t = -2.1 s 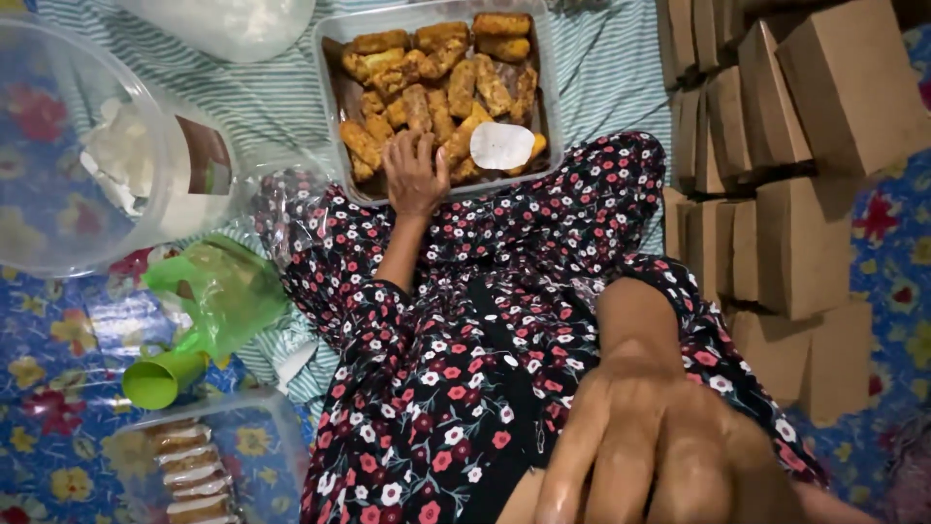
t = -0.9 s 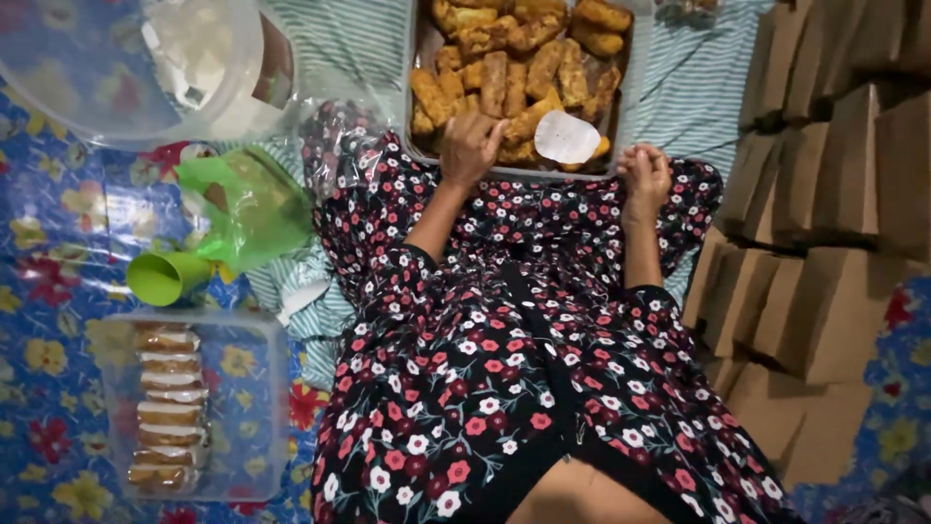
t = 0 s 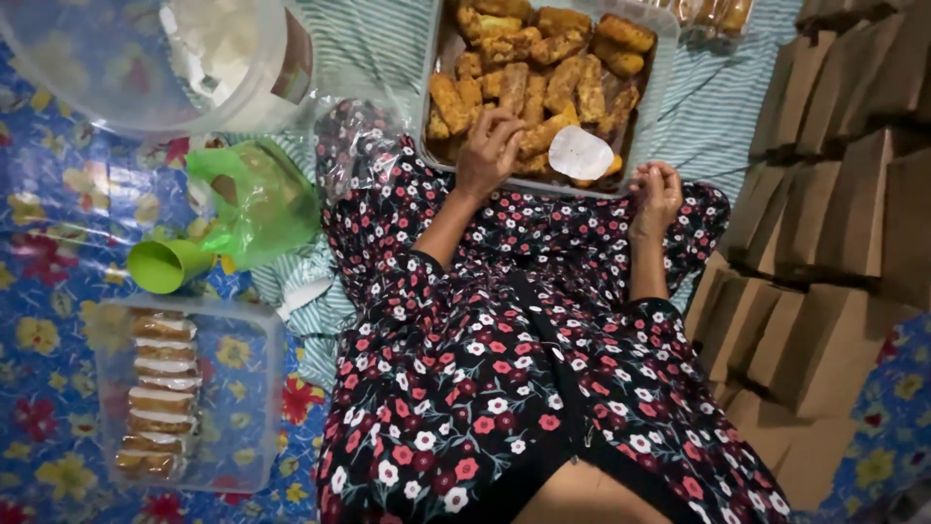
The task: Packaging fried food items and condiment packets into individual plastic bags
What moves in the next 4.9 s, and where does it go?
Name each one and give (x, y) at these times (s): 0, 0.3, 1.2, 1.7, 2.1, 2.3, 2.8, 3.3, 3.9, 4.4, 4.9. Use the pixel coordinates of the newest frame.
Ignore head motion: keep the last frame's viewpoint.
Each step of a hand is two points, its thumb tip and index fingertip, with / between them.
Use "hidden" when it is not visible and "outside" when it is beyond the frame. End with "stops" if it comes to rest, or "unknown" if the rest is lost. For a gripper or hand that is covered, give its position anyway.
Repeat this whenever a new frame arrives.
small clear plastic bag: hidden hidden (307, 129) (460, 172) (502, 194) (514, 180) (529, 186) (533, 184) (558, 154) (551, 161) (537, 173)
left hand: (518, 130)/(523, 119) (440, 118)/(441, 108) (284, 135)/(272, 125) (455, 145)/(433, 128) (501, 165)/(487, 148) (529, 191)/(508, 150) (524, 187)/(519, 168) (514, 178)/(506, 152) (533, 191)/(528, 170) (526, 193)/(517, 148) (535, 212)/(534, 167)
right hand: (656, 166)/(654, 162) (656, 166)/(654, 162) (654, 163)/(655, 159) (562, 173)/(558, 159) (530, 180)/(528, 170) (537, 176)/(535, 170) (540, 185)/(541, 187) (560, 176)/(558, 180) (577, 168)/(573, 170) (571, 171)/(569, 174) (560, 175)/(556, 180)

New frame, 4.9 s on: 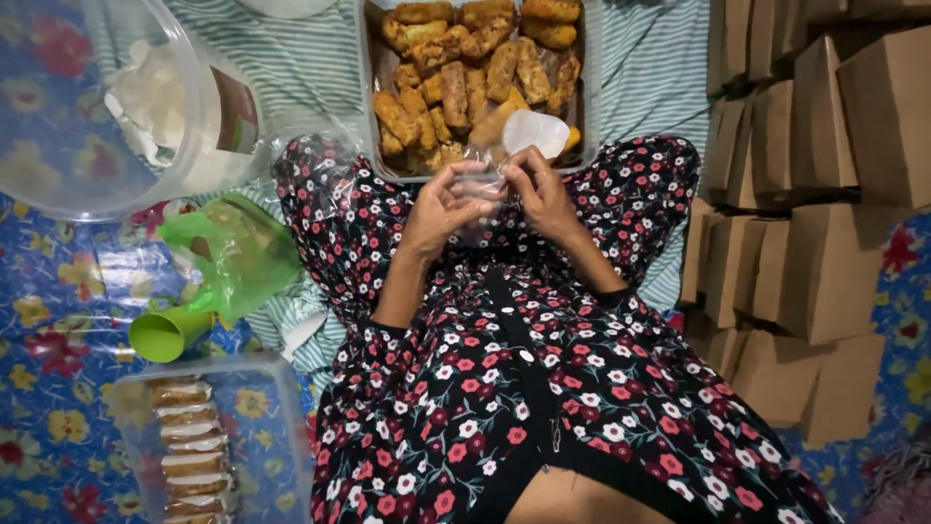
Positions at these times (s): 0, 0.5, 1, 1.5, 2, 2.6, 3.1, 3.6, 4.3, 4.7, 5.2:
small clear plastic bag: (489, 169) (486, 173) (499, 169) (509, 176) (502, 172) (485, 144) (493, 120) (483, 171) (476, 182) (482, 174) (456, 174)
left hand: (494, 207)/(484, 164) (471, 183)/(468, 177) (482, 205)/(465, 167) (474, 191)/(464, 170) (443, 170)/(438, 161) (427, 163)/(413, 141) (488, 163)/(488, 149) (486, 170)/(475, 176) (490, 181)/(465, 200) (477, 183)/(474, 188) (489, 183)/(474, 205)
right hand: (513, 166)/(511, 171) (513, 166)/(509, 171) (532, 157)/(534, 143) (552, 122)/(554, 117) (555, 123)/(556, 125) (545, 135)/(551, 132) (488, 192)/(495, 178) (495, 189)/(502, 169) (494, 194)/(490, 173) (500, 197)/(501, 162) (476, 206)/(477, 181)

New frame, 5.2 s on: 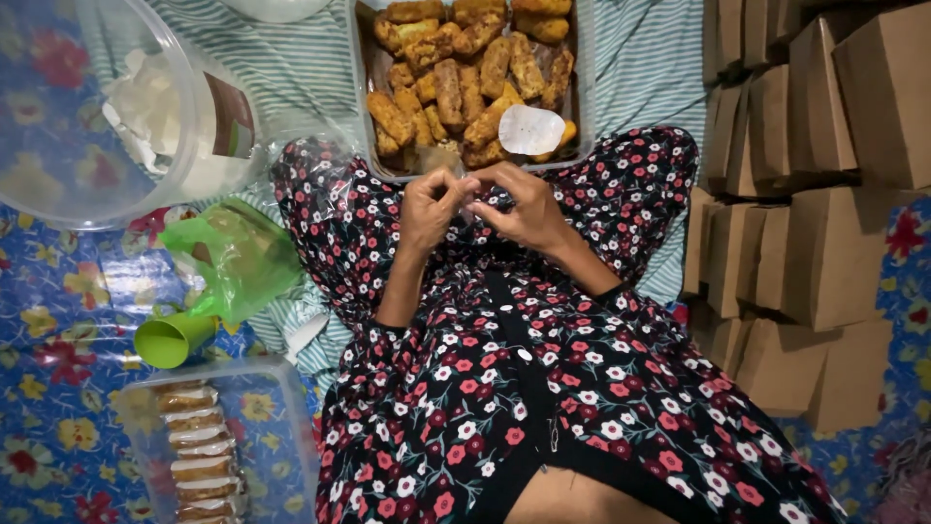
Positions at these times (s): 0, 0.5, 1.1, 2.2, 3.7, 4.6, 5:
small clear plastic bag: (448, 172) (440, 158) (456, 158) (503, 157) (420, 163) (409, 159) (409, 159)
white oval paper liner: (531, 130) (531, 130) (531, 130) (531, 130) (525, 130) (525, 132) (492, 122)
left hand: (481, 180)/(467, 202) (475, 177)/(457, 199) (465, 177)/(481, 178) (487, 190)/(499, 163) (406, 196)/(391, 203) (502, 132)/(493, 123) (454, 100)/(480, 92)
right hand: (469, 203)/(469, 178) (478, 189)/(476, 179) (497, 169)/(496, 166) (559, 152)/(515, 119) (531, 128)/(535, 102) (535, 120)/(536, 108) (513, 118)/(518, 100)

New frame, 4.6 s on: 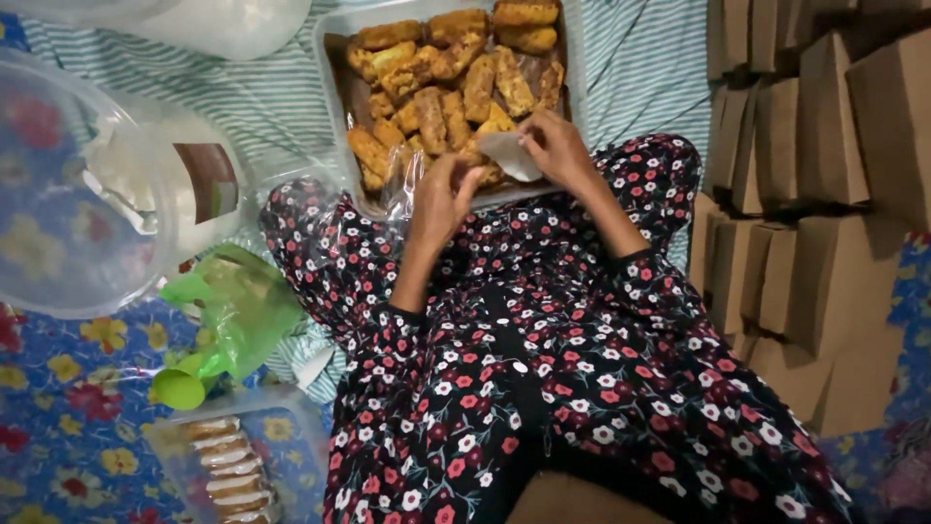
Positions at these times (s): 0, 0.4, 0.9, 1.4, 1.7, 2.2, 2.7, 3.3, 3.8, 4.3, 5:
white oval paper liner: (509, 154) (470, 157) (439, 157) (427, 159) (427, 160) (429, 164) (437, 129) (463, 102) (466, 95) (447, 97) (447, 97)
smooth yellow fried roll: (540, 160) (540, 160) (540, 160) (540, 160) (540, 160) (540, 160) (540, 160) (540, 160) (540, 160) (540, 160) (560, 148)
left hand: (480, 172)/(471, 162) (427, 144)/(455, 128) (393, 150)/(425, 133) (381, 152)/(413, 134) (383, 154)/(413, 135) (411, 162)/(409, 142) (428, 123)/(425, 111) (444, 101)/(452, 71) (463, 114)/(458, 88) (504, 166)/(505, 157) (555, 168)/(549, 152)
right hand: (519, 143)/(518, 131) (491, 155)/(497, 134) (508, 92)/(514, 63) (539, 76)/(539, 52) (548, 130)/(529, 78) (529, 156)/(536, 127) (550, 188)/(554, 172) (558, 192)/(559, 177) (533, 142)/(550, 106) (546, 148)/(547, 136) (568, 154)/(566, 132)

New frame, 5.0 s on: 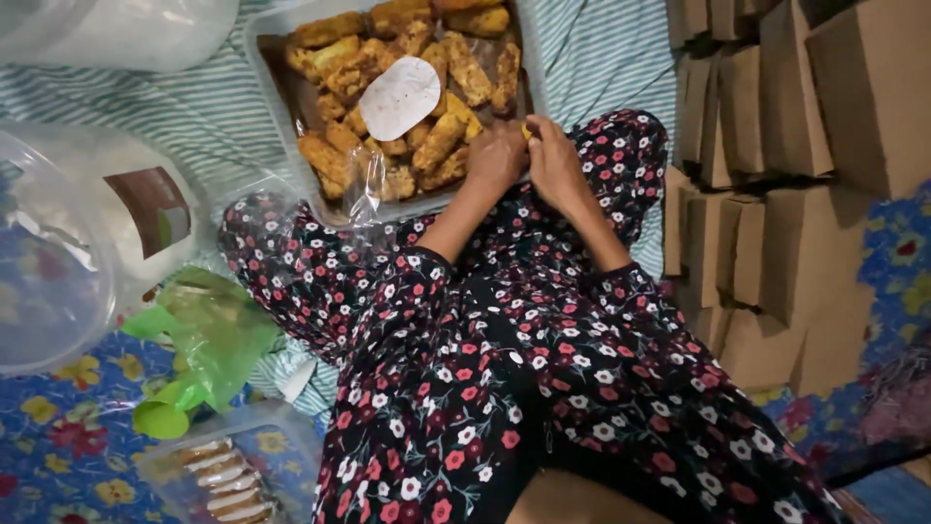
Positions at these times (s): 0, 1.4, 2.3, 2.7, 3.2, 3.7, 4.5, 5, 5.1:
small clear plastic bag: (367, 189) (367, 189) (367, 189) (367, 189) (365, 195) (364, 201) (438, 201) (463, 155) (463, 157)
smooth yellow fried roll: (524, 132) (448, 89) (409, 81) (396, 85) stops
left hand: (522, 151)/(514, 135) (456, 115)/(430, 99) (390, 96)/(385, 80) (426, 102)/(419, 104) (389, 164)/(380, 157) (358, 224)/(336, 210) (406, 212)/(406, 221) (431, 206)/(428, 188) (434, 201)/(431, 191)
right hand: (532, 138)/(527, 115) (501, 97)/(493, 84) (478, 129)/(470, 121) (475, 125)/(479, 107) (487, 125)/(480, 128) (449, 177)/(444, 161) (447, 183)/(430, 164) (468, 156)/(455, 139) (465, 159)/(452, 141)

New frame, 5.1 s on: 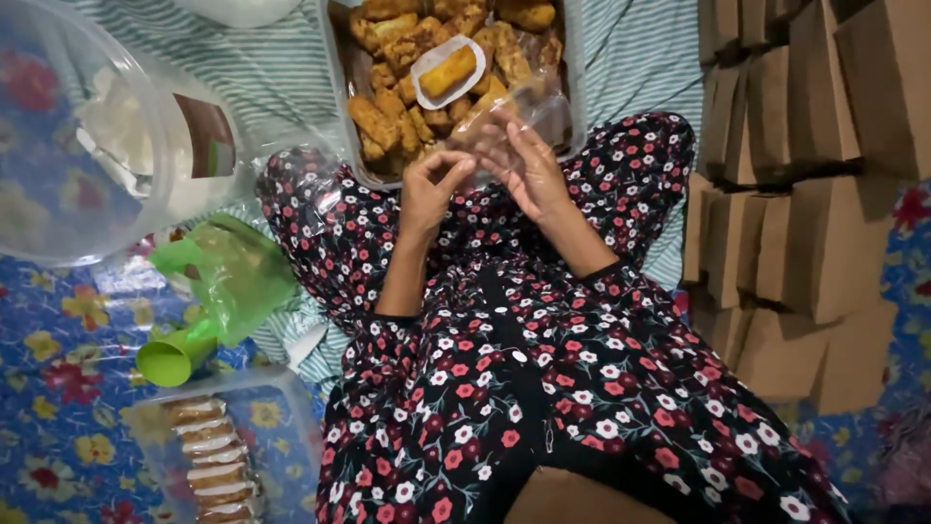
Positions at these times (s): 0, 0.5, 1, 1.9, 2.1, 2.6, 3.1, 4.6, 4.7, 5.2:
small clear plastic bag: (509, 124) (507, 129) (511, 151) (501, 168) (502, 159) (508, 147) (506, 127) (575, 186) stops
left hand: (477, 164)/(474, 155) (478, 159)/(464, 166) (482, 177)/(465, 183) (482, 184)/(482, 176) (480, 182)/(489, 185) (481, 177)/(492, 181) (470, 176)/(487, 143) (527, 203)/(528, 168) (526, 205)/(528, 175) (479, 168)/(481, 150)
right hand: (510, 128)/(498, 113) (501, 143)/(490, 137) (480, 183)/(499, 161) (509, 174)/(509, 166) (508, 174)/(507, 166) (510, 166)/(509, 156) (492, 166)/(496, 147) (589, 129)/(557, 117) (594, 128)/(560, 117) (608, 130)/(575, 123)

